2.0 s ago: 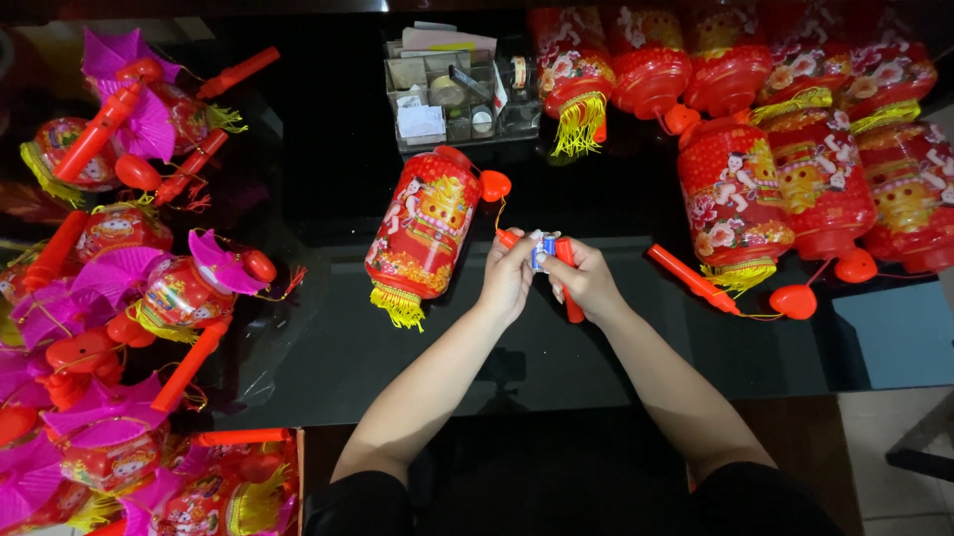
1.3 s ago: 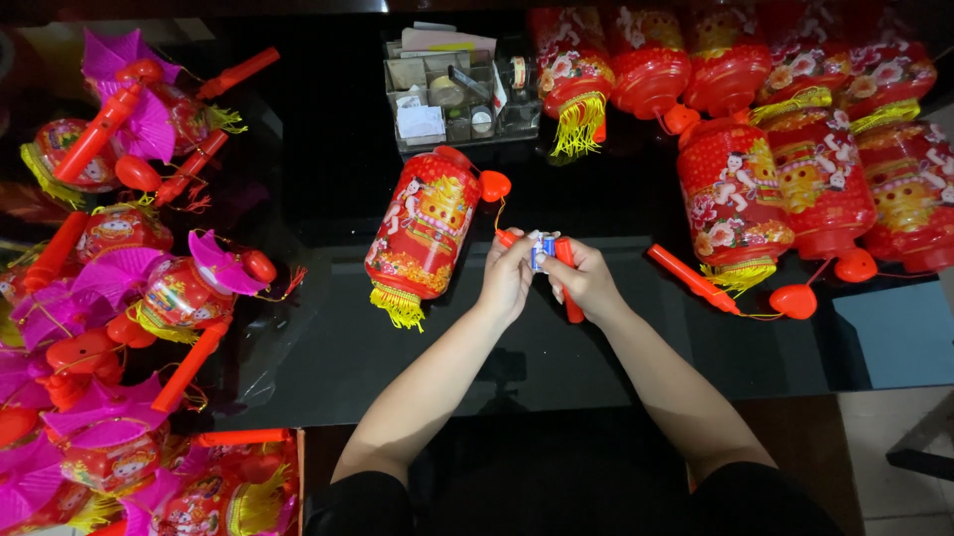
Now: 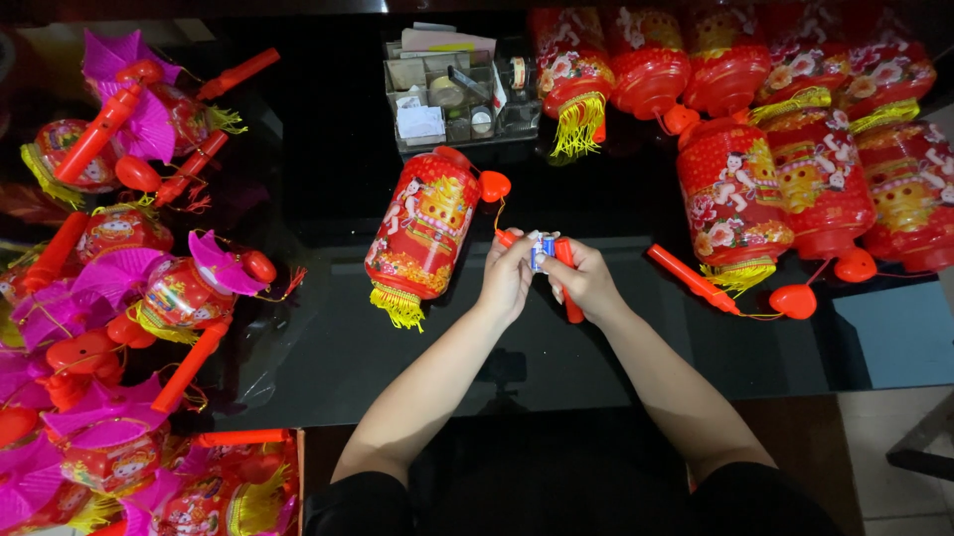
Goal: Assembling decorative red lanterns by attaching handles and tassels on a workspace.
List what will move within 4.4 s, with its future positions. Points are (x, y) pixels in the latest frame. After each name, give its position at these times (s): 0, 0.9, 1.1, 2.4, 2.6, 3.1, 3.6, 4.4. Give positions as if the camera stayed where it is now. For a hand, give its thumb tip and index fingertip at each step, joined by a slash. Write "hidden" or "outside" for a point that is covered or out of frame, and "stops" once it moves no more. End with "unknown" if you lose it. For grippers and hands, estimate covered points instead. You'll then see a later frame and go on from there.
red plastic handle tube: (569, 280) (569, 280) (569, 280) (569, 280) (569, 280) (571, 280) (596, 246) (582, 253)
blue and white battery: (537, 253) (537, 253) (537, 253) (535, 255) (535, 254) (538, 250) (571, 227) (546, 229)
blue and white battery: (547, 247) (547, 247) (547, 247) (546, 249) (546, 249) (550, 246) (581, 228) (569, 229)
left hand: (538, 233)/(521, 232) (536, 233)/(521, 233) (537, 234)/(520, 233) (536, 234)/(519, 233) (535, 235)/(519, 234) (533, 234)/(517, 234) (521, 237)/(517, 234) (510, 224)/(520, 230)
right hand: (539, 257)/(547, 271) (538, 257)/(547, 270) (539, 256)/(546, 270) (538, 256)/(547, 271) (538, 256)/(547, 271) (542, 255)/(550, 268) (574, 238)/(587, 240) (600, 253)/(596, 242)

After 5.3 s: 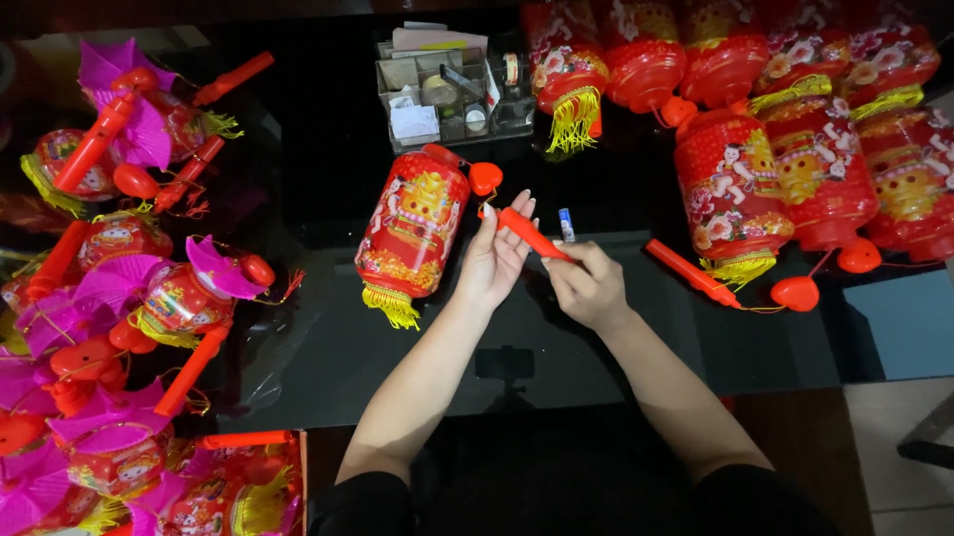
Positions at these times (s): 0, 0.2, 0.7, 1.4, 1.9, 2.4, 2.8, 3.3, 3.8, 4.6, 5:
left hand: (492, 205)/(502, 217) (492, 204)/(503, 215) (490, 204)/(509, 207) (493, 206)/(497, 219) (494, 207)/(497, 219) (494, 210)/(494, 218) (496, 211)/(496, 215) (497, 210)/(494, 223) (499, 210)/(497, 223) (506, 216)/(505, 205) (509, 218)/(507, 200)

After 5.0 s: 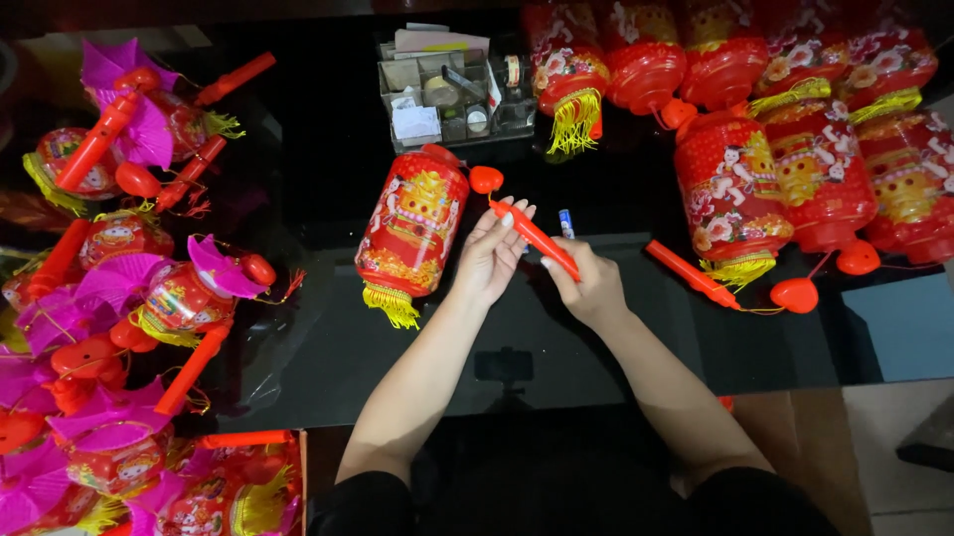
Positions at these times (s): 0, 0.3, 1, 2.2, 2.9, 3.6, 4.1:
red handle cap on string: (504, 211) (505, 212) (511, 212) (524, 214) stops
left hand: (511, 217)/(509, 200) (512, 219)/(510, 199) (520, 221)/(519, 197) (528, 226)/(528, 202) stops

